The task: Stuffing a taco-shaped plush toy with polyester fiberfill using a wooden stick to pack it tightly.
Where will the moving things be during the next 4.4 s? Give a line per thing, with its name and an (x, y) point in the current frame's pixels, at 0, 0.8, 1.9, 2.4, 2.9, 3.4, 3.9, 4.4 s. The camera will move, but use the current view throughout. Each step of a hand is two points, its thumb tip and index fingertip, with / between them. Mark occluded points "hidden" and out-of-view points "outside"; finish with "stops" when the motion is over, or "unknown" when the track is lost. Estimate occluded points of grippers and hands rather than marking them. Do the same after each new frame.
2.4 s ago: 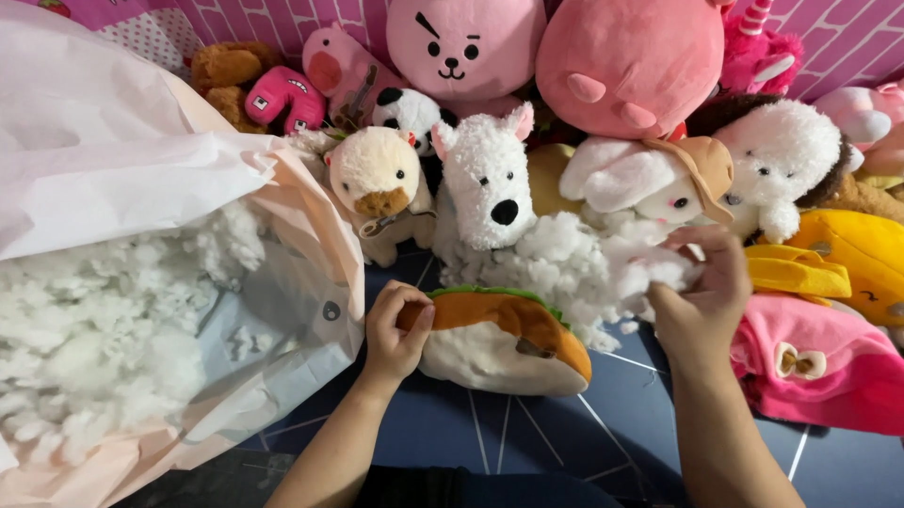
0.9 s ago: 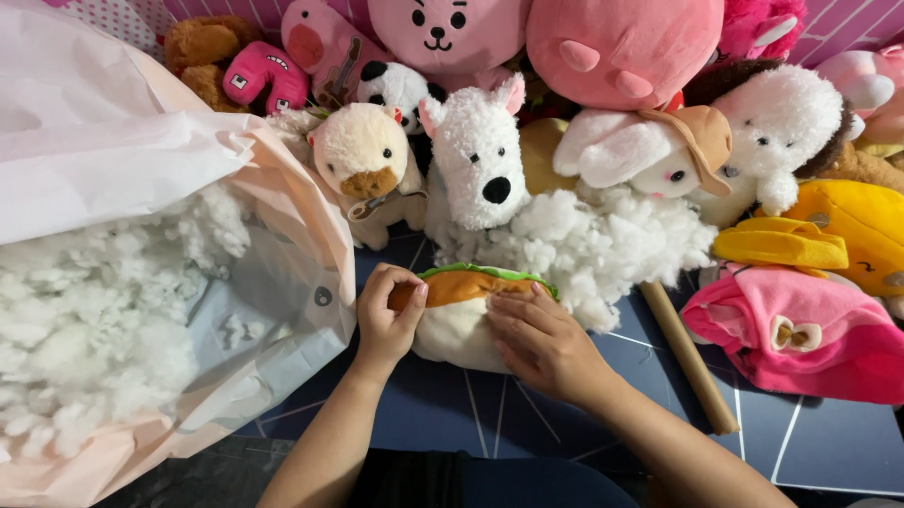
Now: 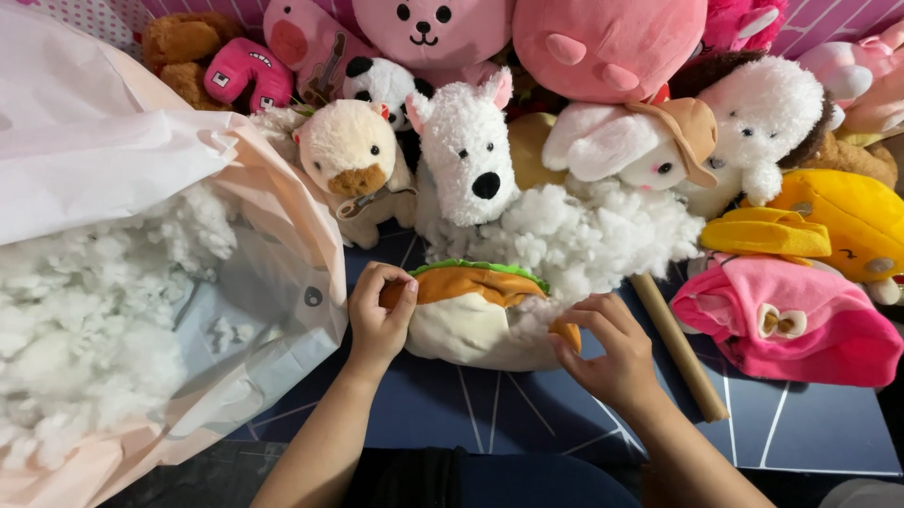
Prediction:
taco-shaped plush toy: (480, 316) (471, 316) (506, 318) (495, 315) (492, 311) (491, 311) (481, 311) (497, 317)
brown tube-shaped stick: (679, 347) (679, 347) (720, 344) (637, 299) (634, 284) (639, 309) (552, 328) (560, 293)
tuft of white fiberfill: (534, 323) hidden (512, 318) (512, 318) (512, 318) (512, 318) hidden hidden
left hand: (412, 277)/(409, 285) (414, 279)/(412, 286) (477, 295)/(472, 282) (463, 301)/(464, 284) (466, 297)/(460, 279) (465, 293)/(460, 283) (453, 291)/(455, 286) (470, 296)/(465, 288)
right hand: (550, 332)/(559, 322) (503, 335)/(517, 334) (751, 387)/(728, 354) (615, 298)/(600, 283) (646, 270)/(633, 259) (643, 305)/(624, 303) (512, 318)/(547, 334) (524, 314)/(536, 274)

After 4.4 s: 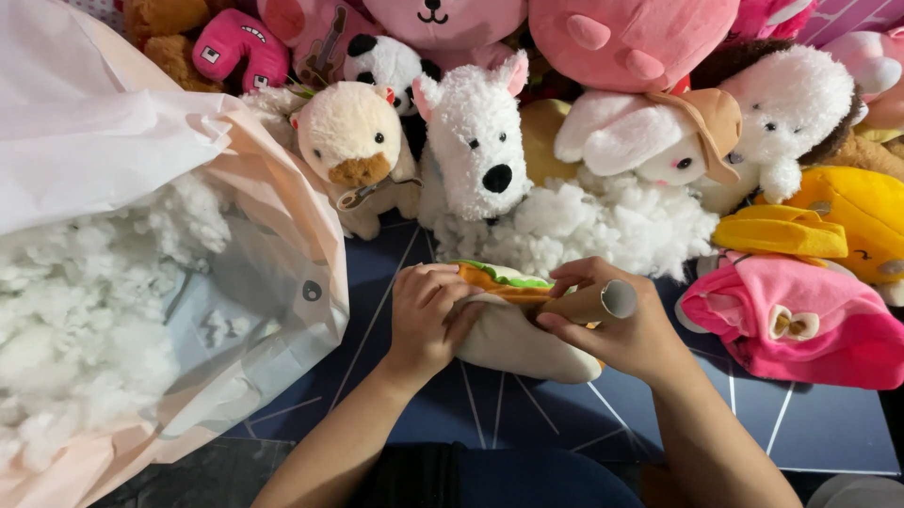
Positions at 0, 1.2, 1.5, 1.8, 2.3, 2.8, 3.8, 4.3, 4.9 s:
taco-shaped plush toy: (511, 322) (520, 327) (526, 328) (516, 328) (518, 334) (529, 326) (522, 336) (515, 336) (518, 345)
brown tube-shaped stick: (586, 303) (599, 295) (615, 285) (581, 305) (541, 287) (632, 306) (601, 350) (597, 354) (577, 358)
left hand: (484, 299)/(479, 291) (483, 302)/(478, 292) (482, 301)/(478, 293) (483, 306)/(483, 294) (477, 299)/(474, 293) (484, 307)/(479, 289) (493, 320)/(481, 267) (482, 357)/(478, 276) (476, 314)/(471, 260)
right hand: (541, 320)/(555, 278) (567, 311)/(578, 267) (596, 285)/(631, 251) (544, 319)/(575, 287) (533, 314)/(553, 284) (647, 305)/(636, 288) (613, 352)/(618, 327) (610, 360)/(610, 343) (570, 371)/(565, 345)

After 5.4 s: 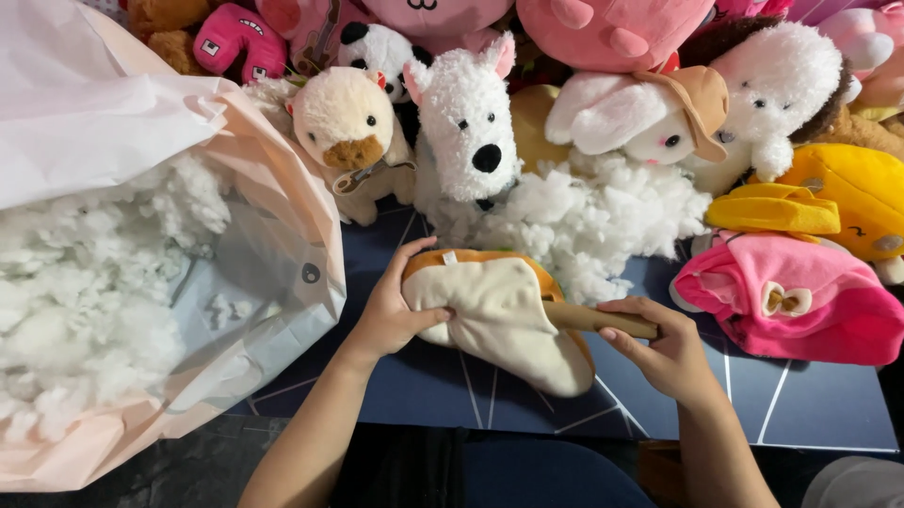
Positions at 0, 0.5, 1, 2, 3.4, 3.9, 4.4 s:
taco-shaped plush toy: (497, 316) (485, 298) (488, 304) (481, 303) (491, 305) stops
brown tube-shaped stick: (600, 320) (590, 297) (563, 295) (684, 292) (677, 283) stops
tuft of white fiberfill: hidden hidden hidden hidden hidden (659, 231) (704, 248)
left hand: (455, 319)/(435, 238) (424, 300)/(407, 265) (440, 300)/(425, 258) (412, 288)/(407, 290) (428, 310)/(412, 274) stops
right hand: (600, 328)/(599, 303) (621, 314)/(621, 291) (582, 291)/(574, 276) (770, 305)/(764, 305) (627, 273)/(679, 214) (650, 242)/(660, 217) (701, 249)/(728, 234)

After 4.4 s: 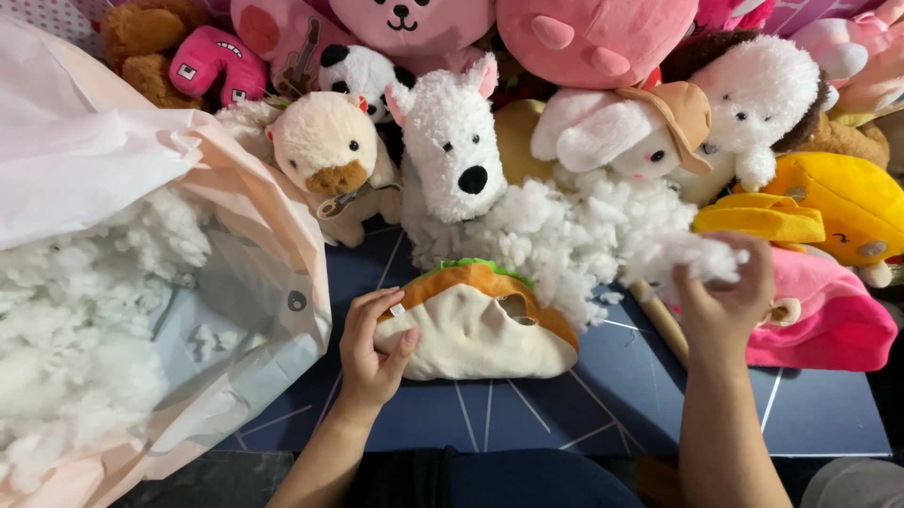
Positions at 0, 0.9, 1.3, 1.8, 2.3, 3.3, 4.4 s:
taco-shaped plush toy: (477, 322) (461, 323) (457, 324) (468, 323) (470, 312) (467, 304) (465, 272)
tuft of white fiberfill: (689, 260) (499, 291) (486, 299) hidden hidden hidden hidden
left hand: (412, 329)/(399, 296) (417, 324)/(403, 294) (415, 320)/(402, 291) (464, 310)/(459, 286) (461, 265)/(454, 260) (441, 266)/(441, 261) (431, 260)/(431, 251)
right hand: (686, 260)/(713, 245) (491, 311)/(509, 312) (478, 328)/(476, 321) (483, 318)/(491, 269) (495, 324)/(505, 335) (471, 341)/(497, 335) (494, 301)/(508, 267)

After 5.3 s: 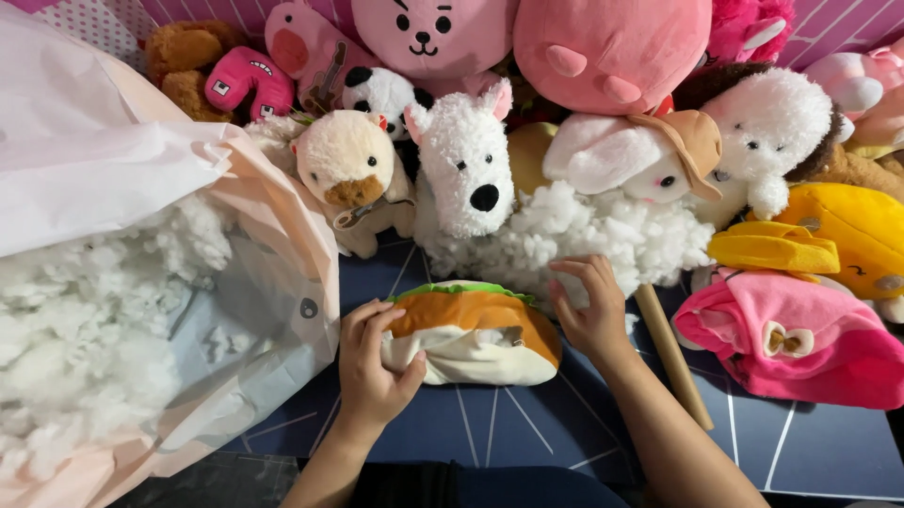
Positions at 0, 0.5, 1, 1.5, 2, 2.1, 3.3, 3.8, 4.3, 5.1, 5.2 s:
taco-shaped plush toy: (470, 334) (458, 361) (463, 353) (468, 306) (467, 310) (469, 310) (464, 308) (482, 291) stops
brown tube-shaped stick: (674, 356) (674, 356) (674, 356) (674, 356) (674, 356) (674, 356) (674, 356) (706, 380) (664, 373) stops
pile of white fiberfill: (586, 243) (599, 249) (630, 255) (648, 254) (638, 250) (638, 253) (624, 269) stops
tuft of white fiberfill: hidden hidden hidden hidden hidden hidden hidden hidden hidden (703, 337) (669, 336)
left hand: (419, 348)/(400, 313) (406, 376)/(393, 338) (414, 358)/(397, 328) (431, 326)/(410, 296) (426, 337)/(404, 308) (424, 334)/(405, 306) (457, 350)/(399, 292) (454, 316)/(426, 273) (448, 314)/(417, 269) (453, 324)/(421, 268) (454, 325)/(421, 268)
right hand: (556, 278)/(553, 268) (439, 286)/(419, 280) (510, 270)/(503, 255) (518, 252)/(514, 239) (516, 257)/(481, 247) (507, 251)/(484, 247) (689, 334)/(705, 332) (693, 395)/(709, 380) (606, 373)/(633, 317) (701, 345)/(729, 322) (668, 348)/(689, 322)

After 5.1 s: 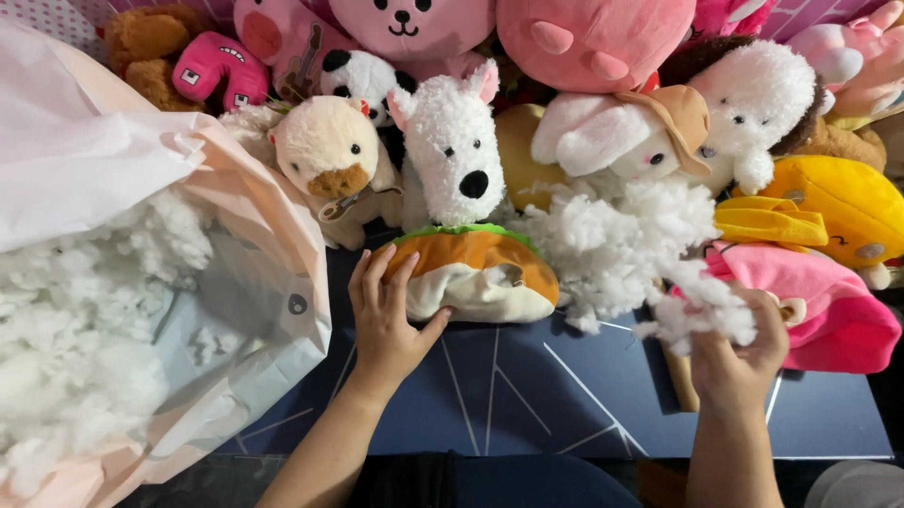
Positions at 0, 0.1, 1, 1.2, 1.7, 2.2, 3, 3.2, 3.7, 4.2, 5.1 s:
taco-shaped plush toy: (470, 275) (470, 276) (457, 265) (462, 264) (457, 272) (466, 272) (457, 272) (455, 273) (458, 273) (450, 276) (449, 277)
tuft of white fiberfill: (696, 310) (664, 312) (476, 283) (476, 276) (491, 281) (508, 287) (493, 281) (497, 279) hidden hidden hidden
left hand: (449, 309)/(414, 254) (450, 310)/(415, 253) (458, 293)/(445, 243) (448, 267)/(446, 243) (429, 274)/(429, 265) (433, 272)/(435, 263) (417, 266)/(421, 259) (421, 266)/(423, 258) (424, 268)/(426, 260) (420, 268)/(423, 260) (394, 262)/(400, 253)
right hand: (695, 319)/(722, 295) (663, 323)/(683, 296) (486, 313)/(473, 264) (487, 277)/(492, 276) (499, 276)/(502, 272) (508, 336)/(562, 256) (492, 300)/(505, 301) (506, 303)/(522, 296) (469, 296)/(458, 285) (465, 298)/(474, 282) (466, 324)/(496, 310)

